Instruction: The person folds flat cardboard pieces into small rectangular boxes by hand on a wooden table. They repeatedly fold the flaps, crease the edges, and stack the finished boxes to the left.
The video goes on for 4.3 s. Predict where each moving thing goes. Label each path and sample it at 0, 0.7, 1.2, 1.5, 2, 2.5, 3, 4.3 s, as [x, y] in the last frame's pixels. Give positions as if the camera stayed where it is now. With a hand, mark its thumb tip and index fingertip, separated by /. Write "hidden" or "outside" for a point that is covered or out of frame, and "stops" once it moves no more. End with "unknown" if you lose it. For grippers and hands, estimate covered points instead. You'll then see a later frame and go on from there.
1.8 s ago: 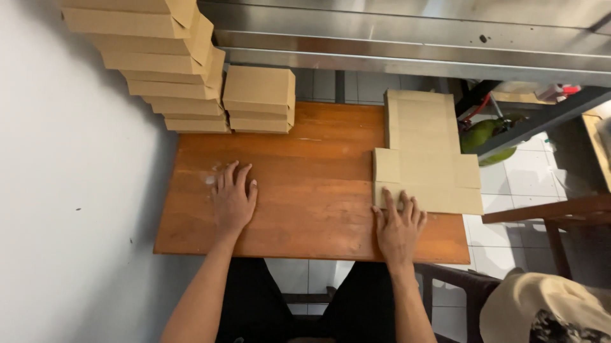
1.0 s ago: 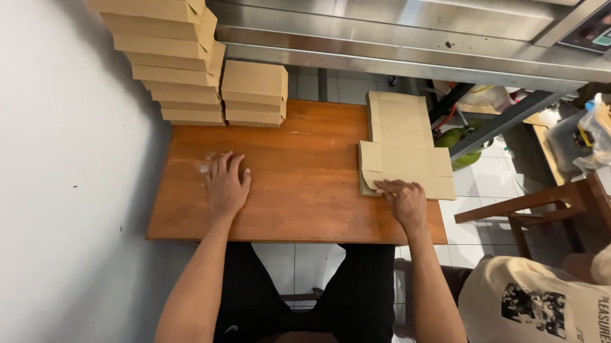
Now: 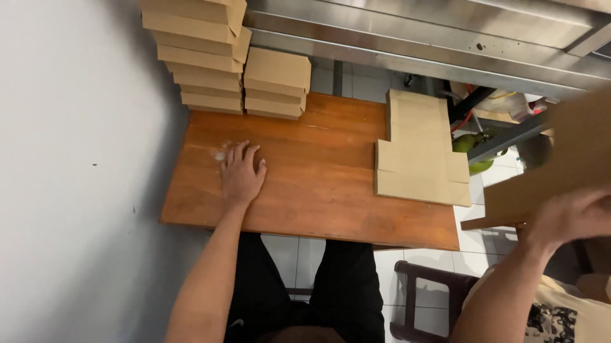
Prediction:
brown cardboard box blank: [563, 162] [330, 177] [324, 178] [320, 182] [318, 172] stops
left hand: [261, 161]/[257, 149] [259, 160]/[256, 148] [258, 158]/[255, 147] [286, 183]/[295, 174] [273, 170]/[289, 168] [288, 189]/[294, 167] [290, 182]/[294, 166] [292, 227]/[291, 215]
right hand: outside/[597, 195] [285, 240]/[282, 210] [313, 239]/[300, 217] [311, 243]/[296, 229] [287, 219]/[283, 203] [333, 236]/[332, 212] [351, 194]/[356, 174] [329, 238]/[323, 221]

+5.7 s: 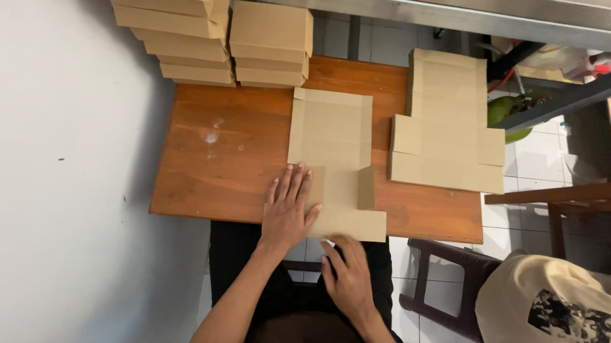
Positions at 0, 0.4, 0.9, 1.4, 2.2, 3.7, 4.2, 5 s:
brown cardboard box blank: [330, 167] [328, 169] [325, 165] [326, 160] [328, 168] [325, 172] [327, 169] [320, 185]
left hand: [320, 205]/[309, 171] [323, 245]/[316, 211] [323, 254]/[327, 234] [304, 216]/[303, 192] [278, 210]/[292, 205] [325, 181]/[306, 151] [323, 189]/[325, 177] [313, 161]/[279, 134]
right hand: [325, 255]/[321, 243] [326, 242]/[335, 203] [324, 205]/[338, 176] [320, 215]/[317, 192] [363, 216]/[365, 210] [319, 200]/[324, 183] [337, 169]/[333, 153] [346, 154]/[365, 143]

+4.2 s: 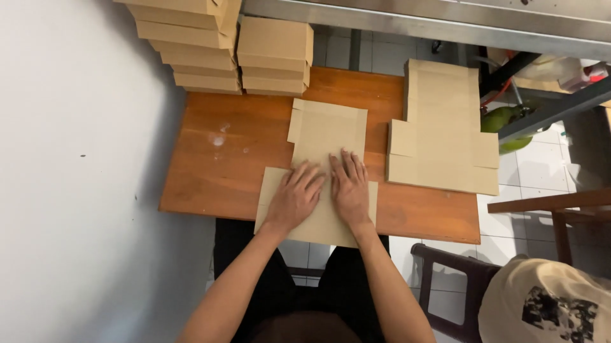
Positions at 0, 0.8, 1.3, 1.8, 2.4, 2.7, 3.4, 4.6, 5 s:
brown cardboard box blank: [325, 171] [318, 187] [320, 183] [320, 182] [321, 190] stops
left hand: [320, 190]/[323, 179] [311, 164]/[279, 139] [312, 158]/[301, 133] [315, 158]/[300, 129] [320, 173]/[321, 154] [320, 171]/[320, 150] [309, 140]/[323, 123] [306, 151]/[300, 126] [300, 150]/[292, 129]
right hand: [334, 171]/[330, 157] [343, 158]/[361, 148] [326, 152]/[338, 132] [322, 177]/[337, 154] [325, 190]/[336, 174] [326, 165]/[325, 158] [349, 145]/[341, 122] [341, 156]/[353, 135] [352, 156]/[356, 140]

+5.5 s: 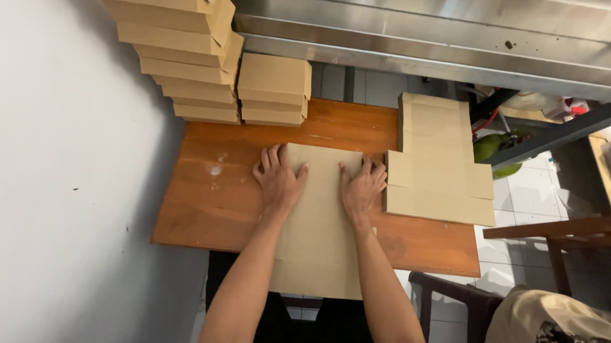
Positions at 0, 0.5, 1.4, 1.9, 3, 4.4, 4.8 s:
left hand: [305, 168]/[285, 148] [304, 170]/[303, 145] [292, 166]/[294, 138] [297, 170]/[304, 145] [316, 182]/[325, 174] [242, 256]/[233, 261] [266, 277]/[249, 257]
right hand: [343, 166]/[364, 157] [346, 173]/[352, 155] [357, 172]/[359, 152] [352, 172]/[348, 147] [333, 185]/[328, 173] [360, 290]/[360, 287] [363, 285]/[366, 267]

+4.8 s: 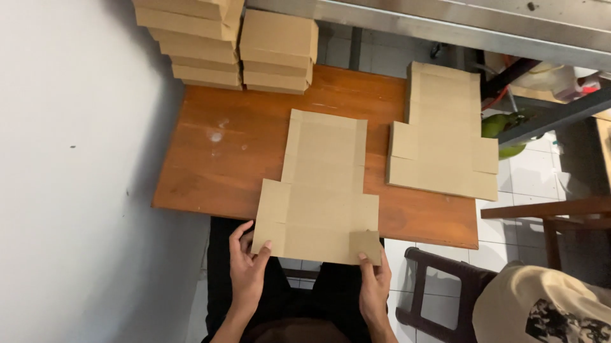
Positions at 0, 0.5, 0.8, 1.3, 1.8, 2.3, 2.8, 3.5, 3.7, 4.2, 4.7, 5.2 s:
brown cardboard box blank: [322, 189] [326, 181] [322, 185] [314, 182] [312, 183] [317, 179] [321, 162] [321, 156] [321, 155] [327, 159] [327, 161] [327, 140]
left hand: [268, 243]/[251, 224] [291, 238]/[268, 226] [292, 244]/[284, 229] [280, 231]/[244, 212] [273, 229]/[267, 218] [270, 209]/[270, 199] [296, 170]/[277, 162] [289, 174]/[291, 151] [289, 175]/[292, 147] [304, 170]/[292, 149] [299, 159]/[291, 153] [294, 139]/[293, 135]
right hand: [364, 254]/[367, 237] [366, 246]/[368, 239] [368, 251]/[370, 248] [360, 240]/[376, 223] [355, 239]/[367, 217] [372, 229]/[368, 208] [354, 193]/[375, 168] [349, 183]/[349, 162] [350, 182]/[348, 161] [353, 177]/[360, 164] [348, 189]/[360, 171] [355, 159]/[362, 145]

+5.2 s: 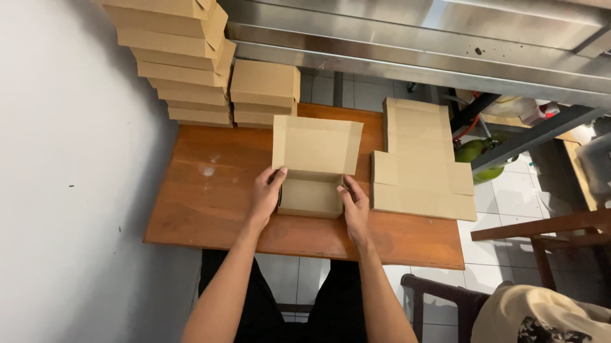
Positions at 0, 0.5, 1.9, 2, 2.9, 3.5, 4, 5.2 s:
brown cardboard box blank: [314, 171] [311, 172] [306, 192] [308, 192] [307, 181] [306, 180] [301, 173] [293, 192]
left hand: [283, 171]/[283, 168] [279, 172]/[281, 176] [280, 188]/[287, 166] [285, 195]/[287, 169] [276, 182]/[264, 163] [272, 178]/[269, 164] [302, 204]/[284, 164] [264, 217]/[268, 198]
right hand: [340, 188]/[346, 175] [336, 185]/[341, 168] [342, 187]/[341, 174] [334, 190]/[341, 175] [334, 189]/[347, 177] [324, 197]/[338, 183] [309, 207]/[330, 181] [317, 226]/[312, 188]

